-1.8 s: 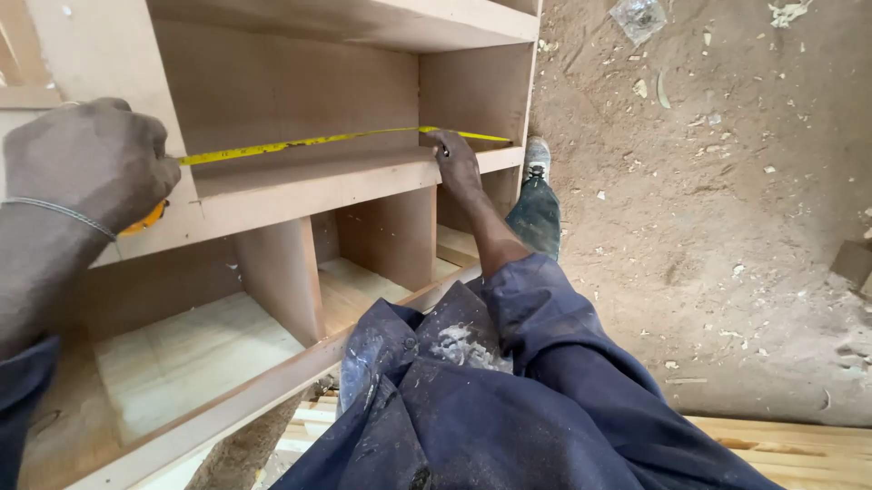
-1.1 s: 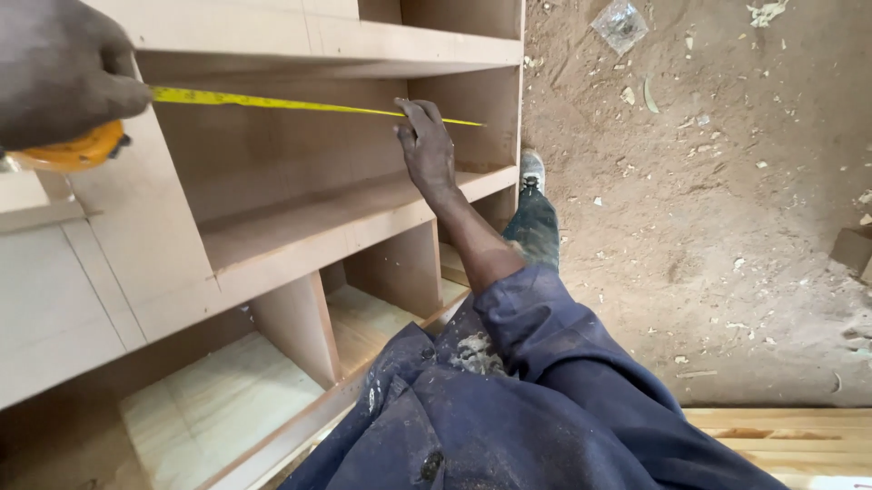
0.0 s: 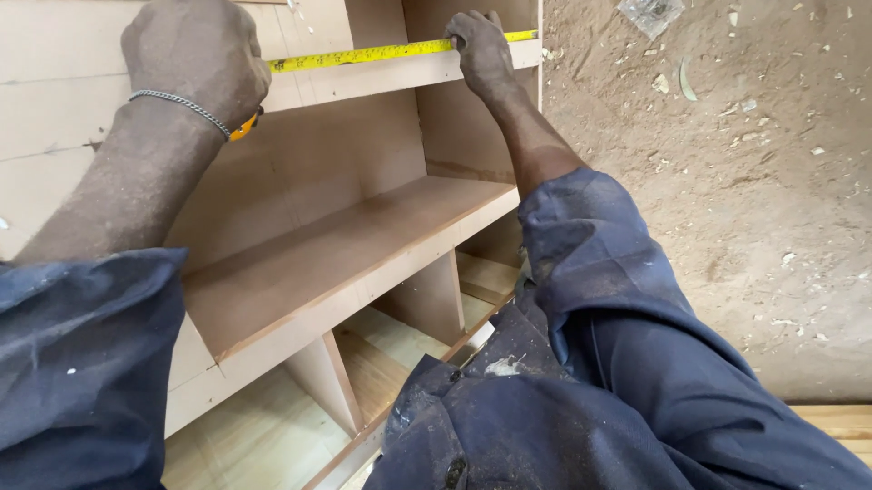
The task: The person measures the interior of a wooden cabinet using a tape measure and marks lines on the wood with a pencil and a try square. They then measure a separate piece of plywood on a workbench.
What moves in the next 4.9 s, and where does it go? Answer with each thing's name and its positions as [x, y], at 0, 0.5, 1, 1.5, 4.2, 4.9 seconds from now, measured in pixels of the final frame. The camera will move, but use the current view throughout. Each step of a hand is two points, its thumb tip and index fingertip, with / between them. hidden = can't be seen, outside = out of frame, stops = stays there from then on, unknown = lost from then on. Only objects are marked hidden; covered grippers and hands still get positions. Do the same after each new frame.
yellow-orange tape measure: [243, 125] [262, 122] [262, 113] [265, 108] hidden [434, 302]
pencil: hidden hidden [502, 47] [508, 107] [469, 69] [767, 280]
left hand: [232, 67]/[241, 70] [243, 70]/[263, 76] [257, 58]/[265, 71] [261, 63]/[267, 71] unknown
right hand: [472, 35]/[450, 46] [467, 36]/[451, 47] [503, 68]/[483, 27] [496, 100]/[493, 83] [454, 79]/[460, 75] [771, 274]/[773, 268]

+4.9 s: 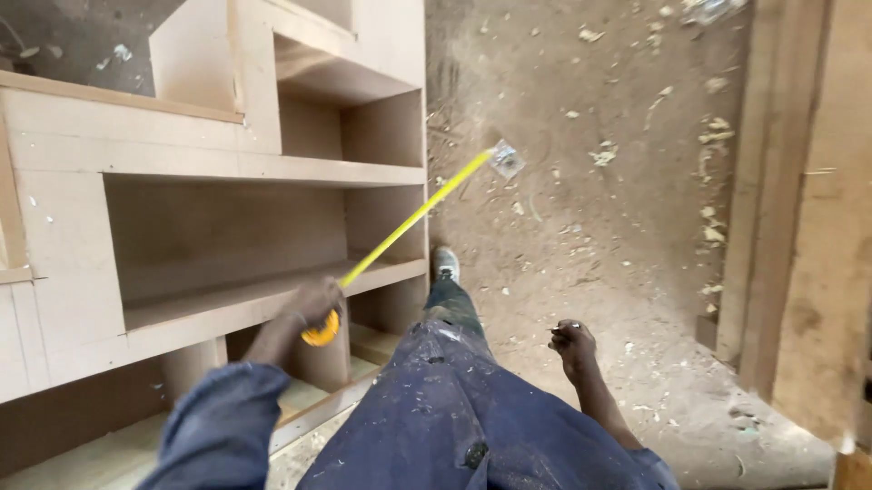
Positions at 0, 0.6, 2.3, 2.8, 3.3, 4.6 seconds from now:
yellow-orange tape measure: [320, 328] [435, 416] outside hidden hidden hidden
pencil: [557, 331] hidden hidden hidden outside hidden
metal try square: hidden outside outside outside outside [373, 167]
left hand: [337, 296]/[333, 300] [435, 399]/[444, 396] outside outside [754, 233]/[764, 213] [420, 137]/[402, 156]
right hand: [558, 326]/[560, 322] [613, 380]/[608, 362] outside outside outside/[865, 318] [391, 135]/[383, 135]

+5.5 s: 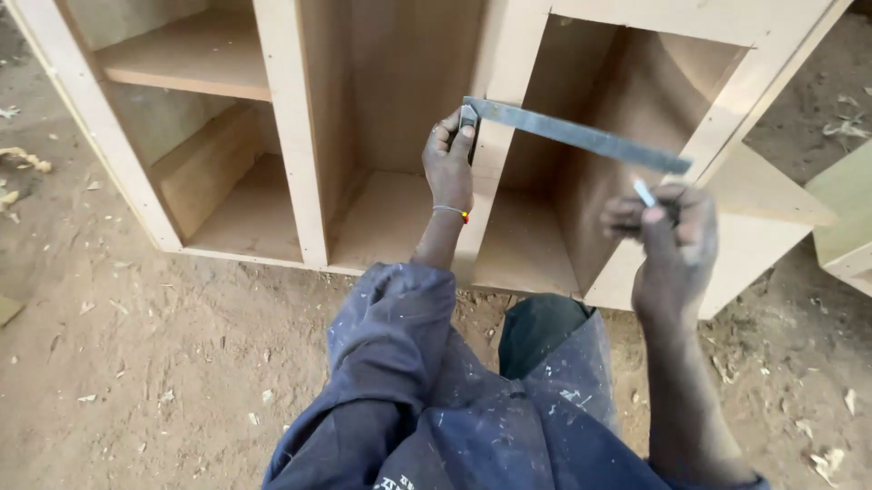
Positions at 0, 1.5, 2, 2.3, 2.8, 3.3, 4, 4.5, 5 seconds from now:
pencil: [646, 195] [535, 122] [534, 122] [533, 124] [532, 122] [531, 124] [486, 112] [605, 145] [588, 170]
metal try square: [525, 121] [511, 122] [509, 121] [508, 122] [508, 121] [508, 122] [488, 118] [492, 124] [425, 105]
left hand: [469, 129]/[468, 107] [514, 131]/[469, 115] [515, 134]/[470, 115] [515, 134]/[471, 116] [514, 133]/[470, 117] [514, 133]/[471, 118] [493, 135]/[471, 119] [467, 129]/[441, 106] [458, 131]/[438, 105]
right hand: [654, 209]/[654, 192] [544, 123]/[536, 123] [540, 119]/[536, 122] [538, 122]/[533, 124] [533, 119]/[530, 125] [536, 123]/[530, 126] [496, 116]/[493, 114] [614, 146]/[607, 144] [596, 174]/[592, 168]

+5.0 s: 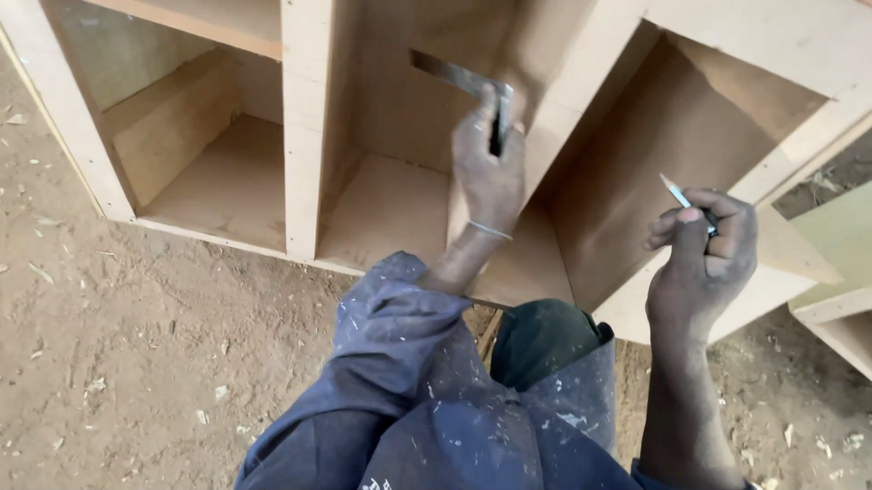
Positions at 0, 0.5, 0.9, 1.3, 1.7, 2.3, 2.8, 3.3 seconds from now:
pencil: [684, 201] [625, 181] [606, 175] [594, 169] [591, 167] [586, 168] [585, 166] [583, 155]
metal try square: [480, 86] [523, 87] stops
left hand: [515, 124]/[494, 88] [553, 139]/[543, 103] [542, 137]/[534, 102] [533, 145]/[530, 106] [534, 143]/[534, 104] [538, 143]/[537, 105] stops
right hand: [697, 208]/[689, 200] [634, 178]/[627, 177] [614, 176]/[609, 172] [603, 167]/[597, 165] [599, 164]/[597, 162] [592, 164]/[591, 163] [591, 162]/[590, 161] [591, 155]/[592, 153]

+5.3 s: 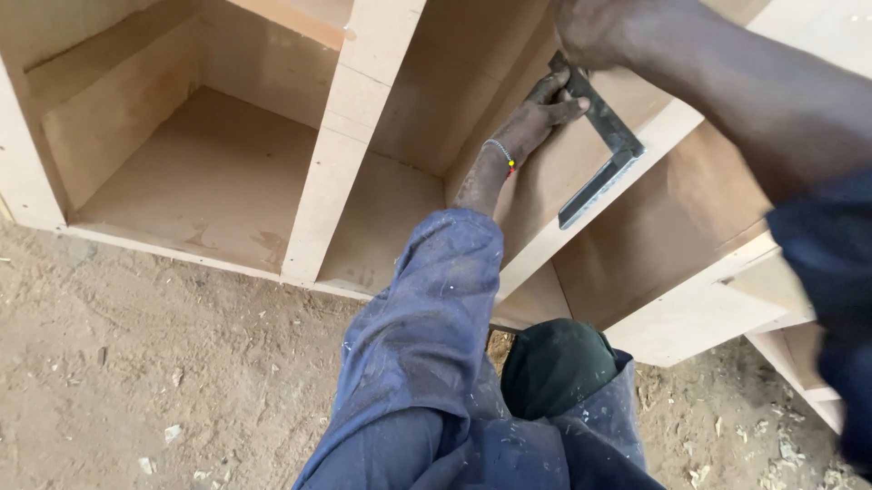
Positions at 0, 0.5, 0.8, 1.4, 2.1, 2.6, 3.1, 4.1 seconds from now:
pencil: hidden [732, 171] [730, 265] [669, 269] [640, 293] [616, 276] [522, 66] [498, 49]
metal try square: [610, 129] [602, 140] [613, 160] [470, 174] [430, 57] [445, 60] [431, 46] [428, 37]
left hand: [586, 104]/[571, 72] [585, 120]/[582, 119] [641, 281]/[592, 189] [468, 224]/[465, 183] [355, 34]/[315, 21] [434, 76]/[341, 13] [424, 62]/[347, 2] [434, 64]/[374, 5]
right hand: [588, 52]/[606, 67] [750, 162]/[718, 160] [765, 267]/[734, 250] [692, 275]/[674, 259] [661, 295]/[642, 282] [642, 278]/[625, 266] [557, 76]/[525, 55] [528, 54]/[495, 40]

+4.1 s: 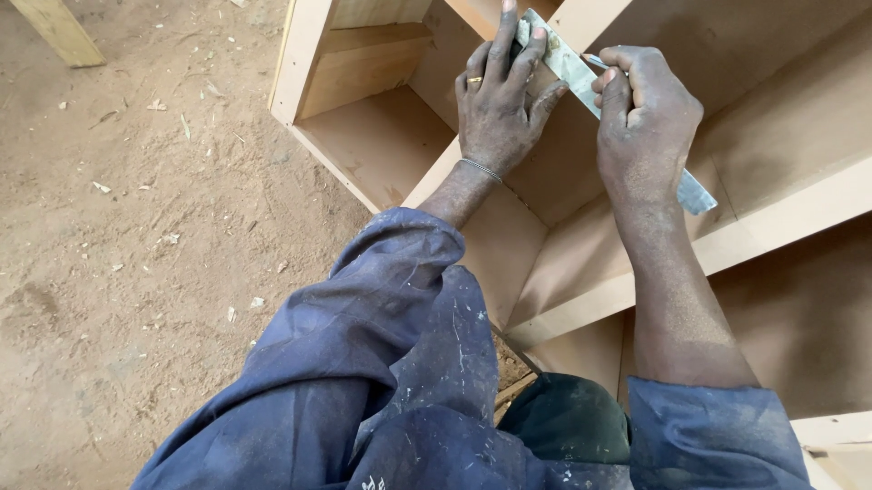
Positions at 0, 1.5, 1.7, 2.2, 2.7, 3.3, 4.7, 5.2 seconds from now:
pencil: [599, 63] hidden hidden hidden [638, 206] [643, 137] [623, 70] [624, 69]
metal try square: [570, 67] [546, 50] [564, 65] [559, 71] [556, 91] [590, 74] stops
left hand: [566, 87]/[542, 35] [552, 89]/[535, 35] [555, 89]/[536, 41] [552, 90]/[532, 41] [556, 97]/[542, 96] [562, 101]/[564, 84] [572, 101]/[571, 86] [575, 99]/[572, 90]
right hand: [618, 71]/[600, 57] [572, 57]/[565, 58] [603, 54]/[584, 53] [650, 123]/[623, 106] [655, 218]/[641, 202] [661, 149]/[657, 143] [647, 68]/[633, 76] [644, 65]/[638, 79]

